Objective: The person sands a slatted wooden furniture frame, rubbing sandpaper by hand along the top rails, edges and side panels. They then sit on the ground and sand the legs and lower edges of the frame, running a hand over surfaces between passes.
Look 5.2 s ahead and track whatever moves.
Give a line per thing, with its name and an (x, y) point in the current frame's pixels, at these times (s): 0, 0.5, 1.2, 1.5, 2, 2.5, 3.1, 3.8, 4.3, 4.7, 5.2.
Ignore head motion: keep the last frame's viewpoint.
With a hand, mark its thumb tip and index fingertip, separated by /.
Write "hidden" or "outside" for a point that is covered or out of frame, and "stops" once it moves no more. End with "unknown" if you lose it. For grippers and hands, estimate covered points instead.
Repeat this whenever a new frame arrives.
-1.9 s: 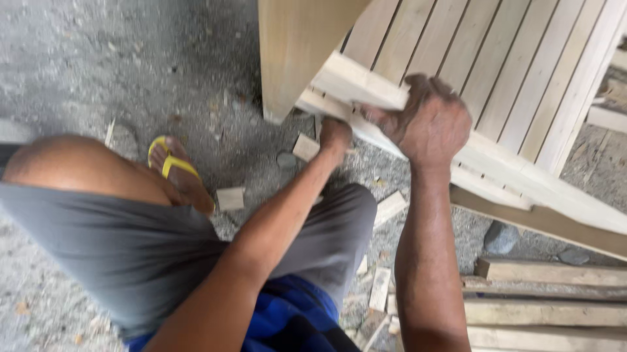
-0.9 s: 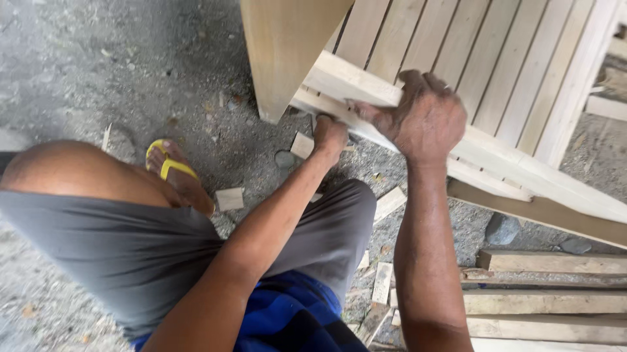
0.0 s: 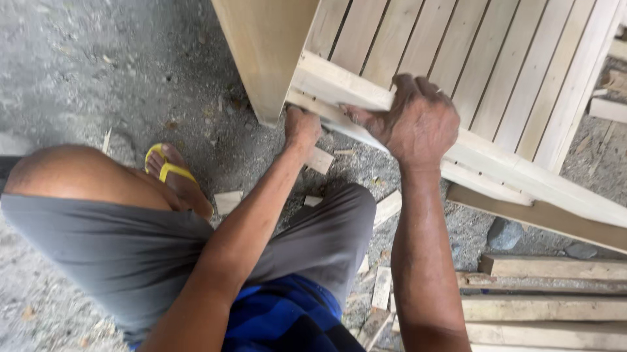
black sandpaper piece: (293, 108) (291, 108) (290, 110) (323, 128) (317, 122) (308, 111) (325, 113) (315, 111) (436, 168) (412, 180) (403, 168)
left hand: (315, 102)/(316, 103) (319, 106)/(312, 105) (328, 112)/(329, 106) (318, 128)/(306, 107) (280, 114)/(264, 104) (308, 87)/(280, 40) (297, 91)/(272, 56) (289, 93)/(248, 71) (458, 138)/(455, 125) (449, 162)/(451, 123) (451, 166)/(447, 133)
right hand: (339, 107)/(398, 88) (340, 106)/(398, 90) (341, 105)/(398, 92) (375, 106)/(404, 90) (319, 115)/(327, 105) (301, 95)/(314, 78) (325, 97)/(329, 81) (324, 106)/(324, 88) (445, 142)/(457, 129) (440, 174)/(440, 180) (409, 158)/(407, 152)

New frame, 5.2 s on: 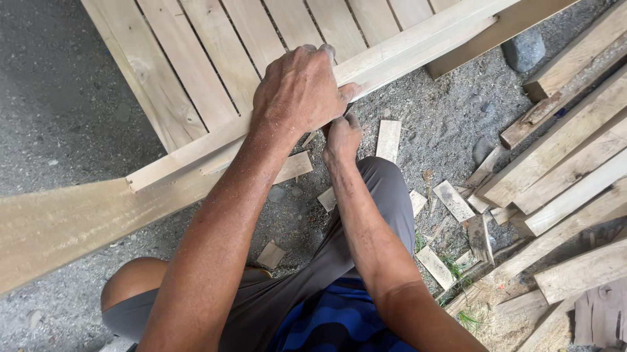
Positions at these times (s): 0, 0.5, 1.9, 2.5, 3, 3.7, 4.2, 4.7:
black sandpaper piece: (343, 114) hidden (349, 108) (345, 113) (343, 113) (340, 114) (359, 116) (324, 132)
left hand: (351, 91)/(323, 67) (351, 90)/(321, 61) (332, 93)/(361, 29) (334, 86)/(352, 29) (327, 80)/(346, 31) (321, 83)/(338, 36) (325, 80)/(338, 38) (328, 92)/(336, 36)
right hand: (337, 103)/(333, 98) (351, 85)/(327, 87) (337, 95)/(334, 84) (324, 101)/(321, 99) (316, 100)/(321, 97) (318, 99)/(321, 95) (370, 108)/(364, 107) (337, 99)/(320, 98)

